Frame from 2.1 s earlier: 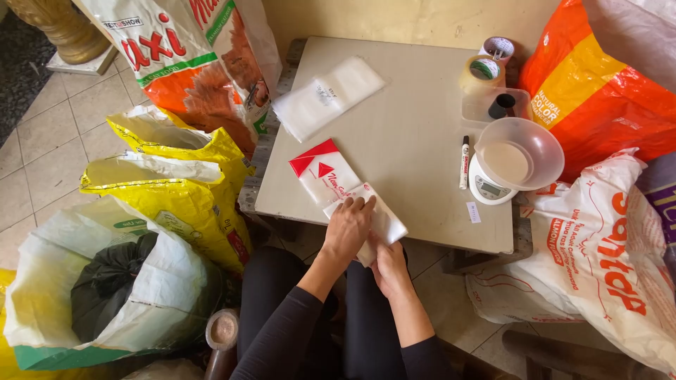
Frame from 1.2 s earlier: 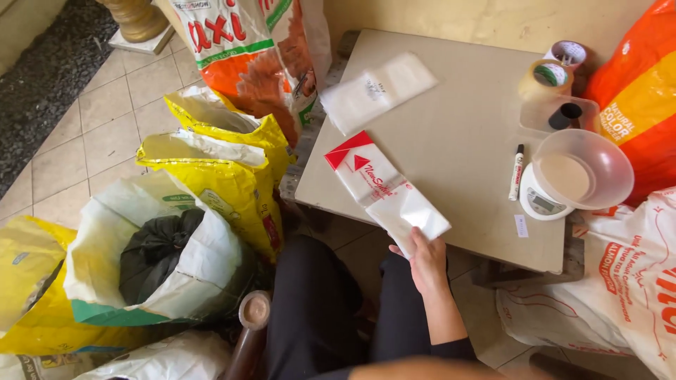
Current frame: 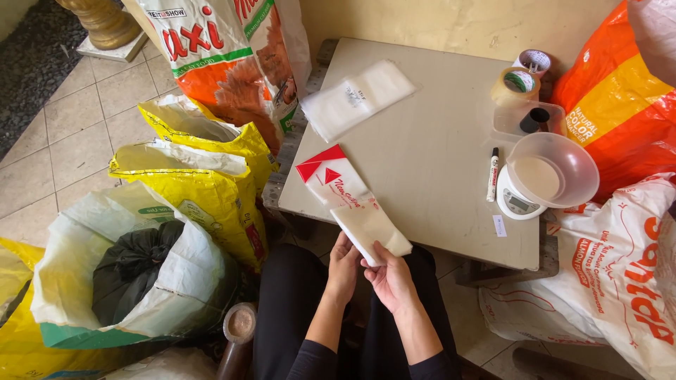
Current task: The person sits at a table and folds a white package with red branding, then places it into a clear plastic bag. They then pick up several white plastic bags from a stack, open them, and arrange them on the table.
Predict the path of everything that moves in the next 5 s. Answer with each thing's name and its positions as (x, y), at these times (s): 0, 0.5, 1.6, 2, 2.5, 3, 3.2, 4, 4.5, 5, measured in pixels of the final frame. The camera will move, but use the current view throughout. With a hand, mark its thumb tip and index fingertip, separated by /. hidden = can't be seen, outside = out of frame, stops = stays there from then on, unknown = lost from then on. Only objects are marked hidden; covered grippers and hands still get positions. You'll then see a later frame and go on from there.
white pack of plastic bags with red branding: (354, 204) (352, 202) (345, 209) (347, 207) (344, 207) (344, 214) (343, 216) (344, 227) (407, 193) (391, 192)
left hand: (356, 238)/(360, 223) (369, 241)/(366, 240) (361, 258)/(359, 269) (358, 255)/(364, 254) (359, 262)/(365, 262) (335, 243)/(341, 235) (317, 217)/(328, 220) (340, 214)/(336, 212) (405, 179)/(397, 180) (350, 160)/(379, 163)
right hand: (375, 238)/(369, 246) (369, 236)/(364, 245) (356, 245)/(351, 249) (360, 240)/(355, 244) (359, 237)/(354, 239) (360, 247)/(356, 246) (359, 252)/(356, 248) (364, 258)/(363, 264) (426, 228)/(426, 222) (410, 233)/(391, 218)

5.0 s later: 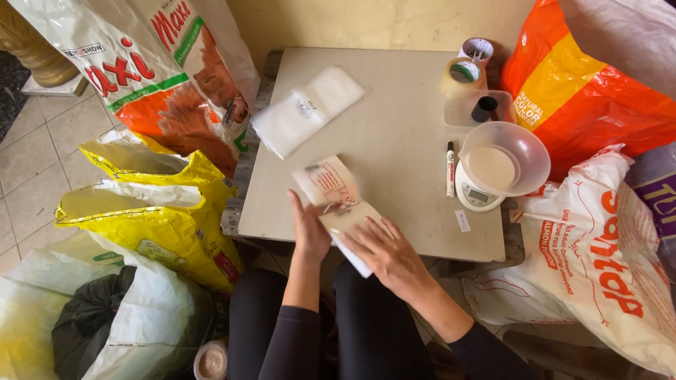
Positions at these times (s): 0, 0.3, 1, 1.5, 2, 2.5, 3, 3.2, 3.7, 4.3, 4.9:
white pack of plastic bags with red branding: (342, 209) (339, 215) (342, 222) stops
left hand: (296, 181)/(330, 178) (325, 199)/(332, 204) (338, 221)/(341, 219) (343, 244)/(341, 228) (367, 265)/(355, 236) (377, 264)/(369, 253) (384, 280)/(370, 261) (383, 279)/(370, 260) (373, 268)/(366, 253) (359, 249)/(359, 250) (365, 246)/(366, 237)
right hand: (365, 250)/(342, 237) (360, 262)/(342, 251) (363, 262)/(341, 251) (399, 269)/(413, 245) (395, 257)/(389, 264) (388, 256)/(382, 269) (392, 263)/(385, 257) (392, 266)/(385, 259) (391, 265)/(386, 261) (378, 255)/(380, 256) (379, 253)/(385, 259)

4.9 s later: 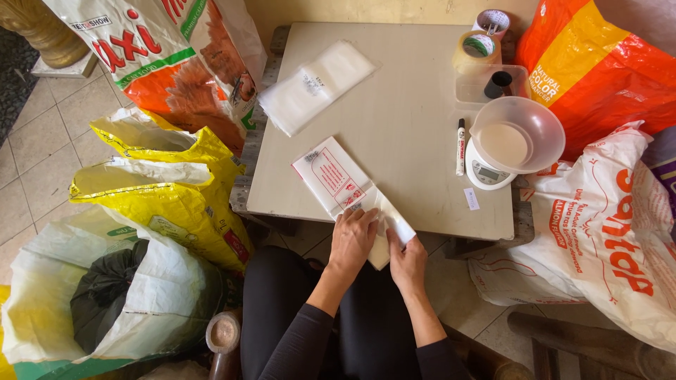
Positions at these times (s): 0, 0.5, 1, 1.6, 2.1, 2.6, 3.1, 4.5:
white pack of plastic bags with red branding: (355, 198) (352, 201) (351, 203) (352, 202) (352, 202) (347, 198) (345, 197) (335, 200)
left hand: (374, 221)/(376, 214) (379, 224)/(385, 214) (382, 231)/(387, 222) (328, 205)/(330, 209) (342, 219)/(345, 239) (354, 233)/(358, 247) (357, 238)/(359, 254) (358, 214)/(356, 198)
right hand: (388, 229)/(394, 235) (385, 228)/(381, 234) (386, 228)/(382, 223) (390, 227)/(386, 227) (390, 225)/(386, 225) (381, 223)/(378, 224) (376, 224)/(375, 224) (366, 223)/(359, 229)

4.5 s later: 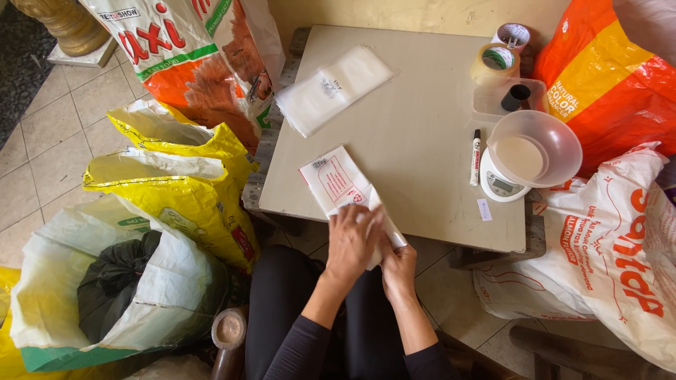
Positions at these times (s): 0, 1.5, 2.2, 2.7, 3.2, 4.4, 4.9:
white pack of plastic bags with red branding: (352, 202) (354, 206) (357, 200) (344, 191) (345, 182) (353, 182) (357, 182)
left hand: (375, 217)/(373, 202) (384, 238)/(382, 240) (380, 245)/(383, 231) (347, 219)/(357, 213) (345, 193)/(351, 195) (359, 208)/(360, 214) (364, 208)/(366, 214)
right hand: (382, 227)/(374, 232) (385, 231)/(375, 233) (385, 240)/(375, 236) (362, 238)/(354, 230) (361, 224)/(355, 214) (356, 223)/(353, 230) (379, 233)/(375, 236)

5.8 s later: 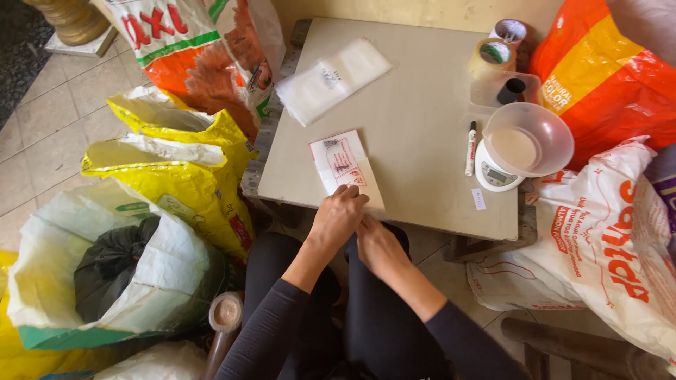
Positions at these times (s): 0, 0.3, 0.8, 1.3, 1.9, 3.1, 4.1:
white pack of plastic bags with red branding: (346, 176) (350, 177) (351, 177) (347, 175) (344, 178) (343, 191) (380, 199)
left hand: (359, 210)/(362, 208) (364, 225)/(361, 219) (362, 216)/(357, 219) (356, 219)/(353, 224) (351, 220)/(357, 220) (313, 178)/(308, 171) (345, 187)/(350, 184)
right hand: (358, 229)/(349, 211) (383, 224)/(387, 216) (366, 219)/(373, 215) (357, 209)/(357, 212) (356, 210)/(353, 213) (353, 200)/(357, 207) (409, 212)/(412, 208)

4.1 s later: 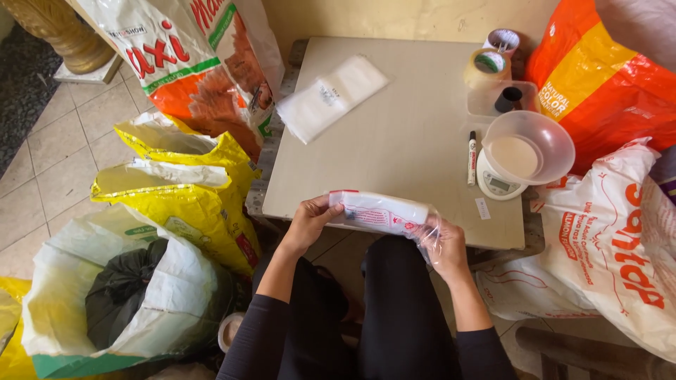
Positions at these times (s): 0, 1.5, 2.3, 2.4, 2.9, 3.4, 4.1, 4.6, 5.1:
white pack of plastic bags with red branding: (380, 213) (391, 186) (386, 189) (386, 188) (375, 199) (371, 195) (366, 199) stops
left hand: (344, 203)/(349, 201) (347, 192)/(350, 190) (350, 191)/(355, 191) (350, 191)/(355, 190) (360, 196)/(350, 202) (351, 199)/(351, 198) (348, 193)/(347, 189) (361, 207)/(362, 188) (357, 198)/(359, 187)
right hand: (410, 225)/(412, 220) (420, 192)/(422, 199) (410, 206)/(416, 196) (406, 205)/(415, 195) (407, 211)/(410, 203) (405, 210)/(405, 209) (404, 208)/(408, 195) (393, 215)/(401, 194) (393, 206)/(396, 195)

